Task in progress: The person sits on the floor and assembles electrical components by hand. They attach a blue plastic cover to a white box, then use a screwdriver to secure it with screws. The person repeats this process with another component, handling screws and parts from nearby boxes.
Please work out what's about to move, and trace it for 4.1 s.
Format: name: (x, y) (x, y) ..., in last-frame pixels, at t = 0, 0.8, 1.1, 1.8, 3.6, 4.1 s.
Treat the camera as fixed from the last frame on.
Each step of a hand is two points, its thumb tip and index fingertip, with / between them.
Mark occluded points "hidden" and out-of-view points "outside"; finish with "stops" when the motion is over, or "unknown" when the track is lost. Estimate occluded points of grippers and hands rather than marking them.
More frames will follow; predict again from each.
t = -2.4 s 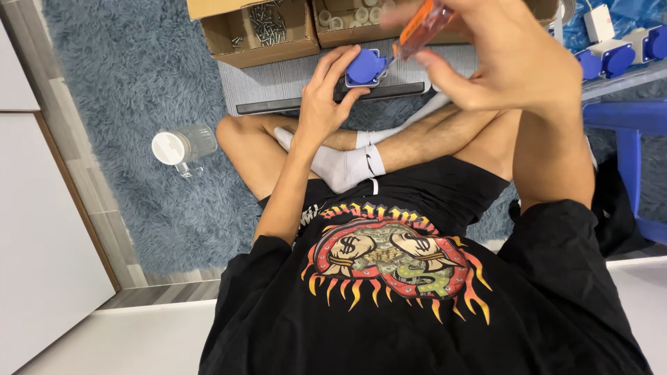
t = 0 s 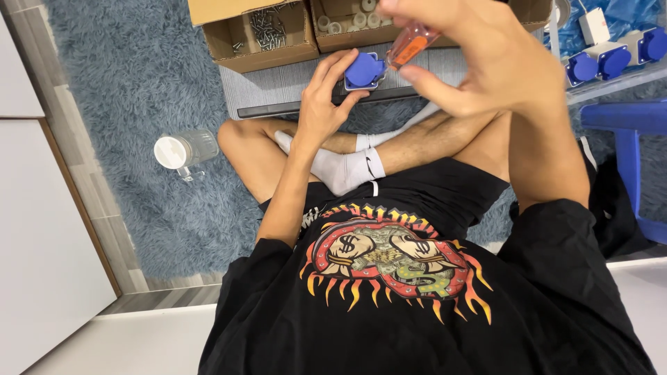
orange-handled screwdriver: (409, 47) (405, 54) (401, 49) (406, 51) (453, 84) (446, 87)
left hand: (368, 90)/(355, 53) (368, 92)/(355, 54) (368, 92)/(355, 54) (368, 92)/(355, 55) (192, 211)/(133, 180) (202, 344)/(132, 333)
right hand: (397, 67)/(388, 4) (382, 72)/(394, 19) (397, 64)/(386, 18) (406, 60)/(393, 12) (447, 93)/(508, 29) (438, 101)/(489, 33)

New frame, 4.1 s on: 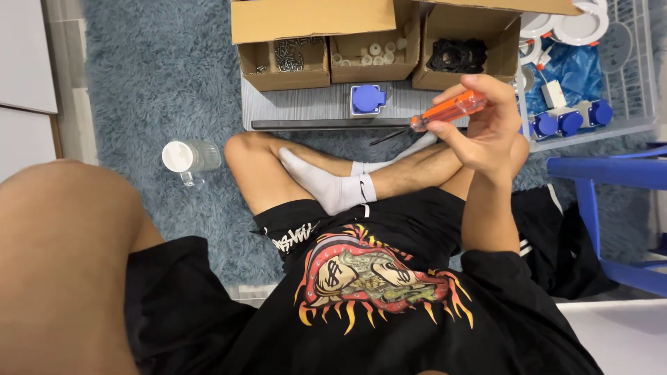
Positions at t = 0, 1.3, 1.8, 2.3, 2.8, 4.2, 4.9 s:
orange-handled screwdriver: (436, 115) (443, 120) (440, 115) (455, 100) (393, 72) (403, 65) (444, 99)
small metal screw: hidden hidden hidden hidden hidden (309, 52) (336, 87)
left hand: (214, 300)/(161, 272) (261, 112)/(244, 99) (284, 191)/(269, 174) (289, 194)/(272, 178) (356, 174)/(357, 169) (347, 159)/(347, 152) (335, 93)/(334, 84)
right hand: (428, 126)/(469, 77) (444, 139)/(480, 93) (438, 128)/(473, 80) (458, 109)/(508, 65) (396, 83)/(428, 67) (418, 73)/(448, 60) (468, 110)/(504, 98)

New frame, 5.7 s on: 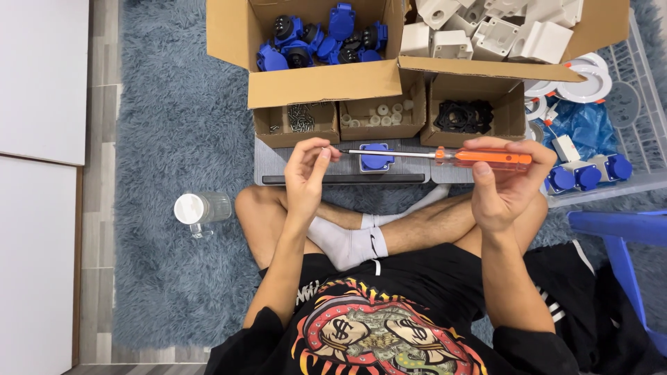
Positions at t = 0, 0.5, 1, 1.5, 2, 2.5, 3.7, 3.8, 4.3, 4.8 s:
orange-handled screwdriver: (450, 156) (453, 155) (475, 152) (482, 134) (461, 118) (444, 117) (433, 126) (431, 128) (432, 137) (429, 131)
small metal screw: (343, 151) (348, 154) (407, 172) (419, 168) (404, 156) (401, 156) (396, 160) stops
left hand: (328, 151)/(329, 144) (340, 157)/(340, 153) (371, 167)/(370, 156) (393, 169)/(369, 145) (390, 175)/(382, 144) stops
right hand: (481, 164)/(513, 152) (485, 161)/(516, 149) (497, 149)/(539, 114) (489, 130)/(527, 95) (471, 117)/(509, 82) (447, 119)/(475, 80) (435, 136)/(442, 86) (433, 138)/(440, 87) (407, 147)/(440, 100) (416, 146)/(436, 98)

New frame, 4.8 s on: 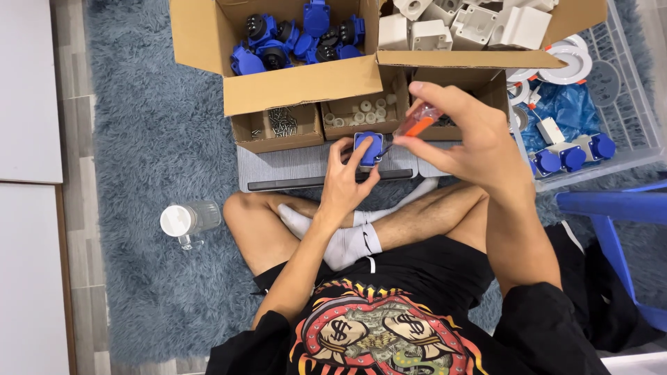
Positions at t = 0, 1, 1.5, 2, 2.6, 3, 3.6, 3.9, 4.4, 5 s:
orange-handled screwdriver: (411, 126) (411, 133) (409, 136) (410, 137) (410, 133) (409, 142) (407, 132) (405, 133) (407, 129) (410, 144)
right hand: (399, 142)/(415, 91) (386, 147)/(409, 103) (418, 145)/(405, 100) (382, 143)/(399, 100) (394, 143)/(401, 98) (379, 145)/(402, 107) (390, 143)/(404, 103) (401, 144)/(402, 105) (389, 149)/(413, 101) (401, 154)/(453, 133)

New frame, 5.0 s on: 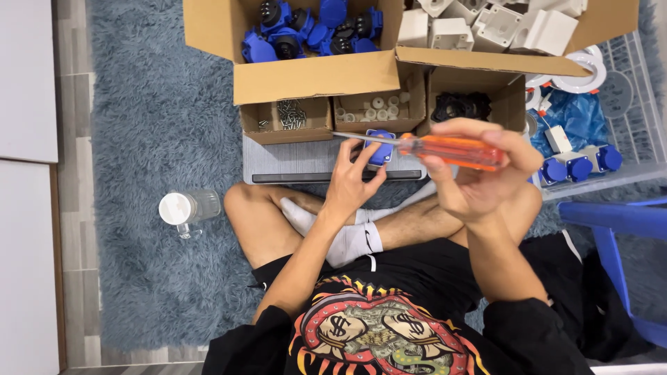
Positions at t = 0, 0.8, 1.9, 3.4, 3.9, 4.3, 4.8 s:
orange-handled screwdriver: (432, 147) (340, 122) (398, 135) (456, 157) (460, 160) (488, 157) (482, 143)
small metal screw: hidden hidden (309, 114) (342, 143) (347, 149) (376, 171) (395, 164)
left hand: (382, 165)/(378, 141) (385, 168)/(377, 148) (349, 165)/(355, 136) (332, 148)/(334, 142) (340, 153)/(342, 147) (362, 166)/(361, 146) (375, 168)/(374, 145)
right hand: (422, 156)/(481, 138) (339, 134)/(350, 121) (411, 142)/(435, 135) (494, 164)/(517, 155) (497, 164)/(521, 153) (519, 152)/(562, 124) (501, 144)/(542, 111)

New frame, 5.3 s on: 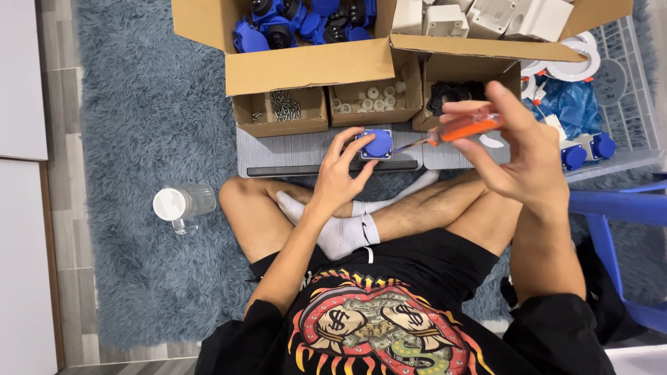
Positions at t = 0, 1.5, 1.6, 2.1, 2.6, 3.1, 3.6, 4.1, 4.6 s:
orange-handled screwdriver: (452, 131) (445, 133) (441, 130) (437, 125) (438, 123) (438, 123) (435, 127) (432, 128) (428, 123)
right hand: (458, 140)/(495, 84) (412, 137)/(451, 98) (415, 139)/(450, 95) (432, 139)/(449, 86) (424, 143)/(450, 86) (417, 136)/(448, 88) (438, 141)/(441, 86) (402, 142)/(442, 90) (427, 136)/(435, 87)

